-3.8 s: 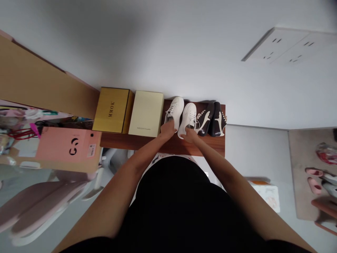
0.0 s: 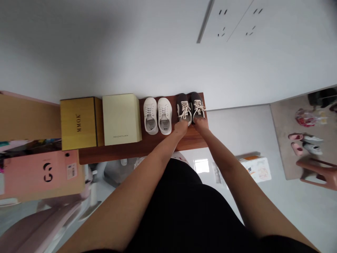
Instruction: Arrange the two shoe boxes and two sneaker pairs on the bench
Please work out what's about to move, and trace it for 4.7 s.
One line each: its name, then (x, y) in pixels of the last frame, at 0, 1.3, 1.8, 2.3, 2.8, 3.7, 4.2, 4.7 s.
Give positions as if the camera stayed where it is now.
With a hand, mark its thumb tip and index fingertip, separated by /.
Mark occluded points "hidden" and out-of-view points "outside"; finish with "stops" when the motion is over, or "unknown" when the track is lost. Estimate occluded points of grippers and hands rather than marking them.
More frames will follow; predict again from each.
gold shoe box: (79, 123) (79, 123) (82, 126) (74, 129) (91, 126) (83, 125) stops
cream shoe box: (121, 119) (121, 119) (123, 122) (117, 130) (126, 121) (120, 121) stops
white sneaker: (165, 116) (165, 116) (165, 116) (165, 116) (165, 116) (165, 116) (170, 116) (169, 124)
left hand: (186, 127)/(186, 125) (105, 158)/(106, 158) (73, 147)/(78, 144) (85, 159)/(92, 156) (95, 157)/(105, 151) (135, 144)/(139, 138) (148, 124)/(151, 130) unknown
right hand: (193, 125)/(194, 121) (144, 152)/(146, 150) (128, 139)/(133, 139) (108, 157)/(109, 156) (123, 152)/(122, 149) (157, 135)/(161, 128) (170, 127)/(171, 129) (171, 135)/(172, 138)

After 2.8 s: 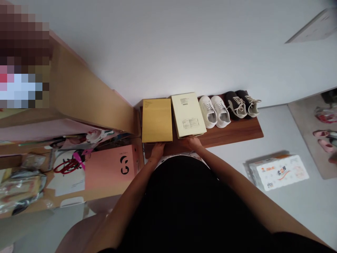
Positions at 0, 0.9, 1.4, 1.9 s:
left hand: (161, 148)/(167, 144) (209, 131)/(208, 126) (213, 114)/(215, 120) unknown
right hand: (187, 143)/(184, 141) (219, 125)/(219, 119) (231, 116)/(228, 119) (229, 125)/(228, 129)

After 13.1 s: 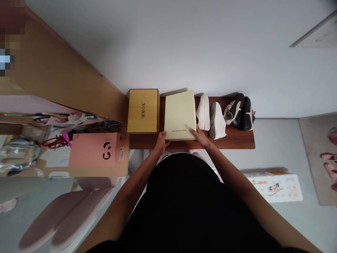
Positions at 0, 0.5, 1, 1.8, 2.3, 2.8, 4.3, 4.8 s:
cream shoe box: (180, 115) (177, 115) (176, 111) stops
white sneaker: (217, 121) (217, 121) (217, 121) (217, 120) (218, 119) (217, 111) (212, 111) (212, 111)
left hand: (164, 132)/(166, 133) (164, 130)/(165, 130) (165, 126)/(163, 126) (205, 131)/(195, 122) (206, 128)/(202, 123) (207, 127)/(207, 123) (234, 126)/(232, 122) (237, 124)/(236, 122)

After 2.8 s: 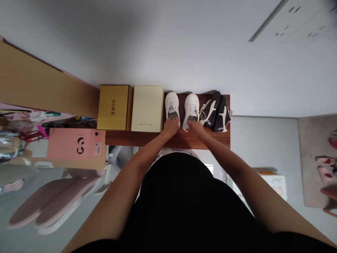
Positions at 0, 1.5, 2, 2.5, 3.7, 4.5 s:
gold shoe box: (114, 108) (114, 108) (114, 108) (114, 108) (114, 108) (108, 113)
cream shoe box: (147, 108) (147, 108) (147, 108) (147, 108) (149, 109) (146, 117)
black sneaker with cream laces: (210, 110) (210, 109) (208, 108) hidden (203, 112) (203, 112)
black sneaker with cream laces: (223, 115) (227, 116) (223, 110) (225, 108) (215, 113) (215, 113)
left hand: (179, 127)/(179, 123) (208, 128)/(208, 123) (211, 126)/(211, 123) unknown
right hand: (187, 130)/(187, 128) (217, 132)/(221, 132) (219, 129)/(219, 126) (221, 127)/(220, 123) (152, 128)/(153, 133) (134, 140)/(136, 138)

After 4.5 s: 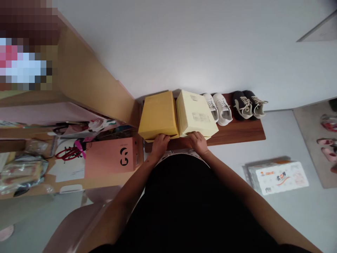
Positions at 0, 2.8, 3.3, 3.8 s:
gold shoe box: (158, 115) (172, 108) stops
cream shoe box: (195, 115) (192, 108) stops
black sneaker with cream laces: (242, 105) (250, 100) (250, 100) (255, 101)
black sneaker with cream laces: (255, 104) (260, 100) (263, 99) (259, 101)
left hand: (167, 141)/(169, 140) (252, 116)/(251, 113) (241, 111)/(244, 114) (244, 119)/(242, 116)
right hand: (189, 138)/(186, 137) (251, 114)/(248, 114) (265, 104)/(258, 111) (264, 112)/(261, 115)

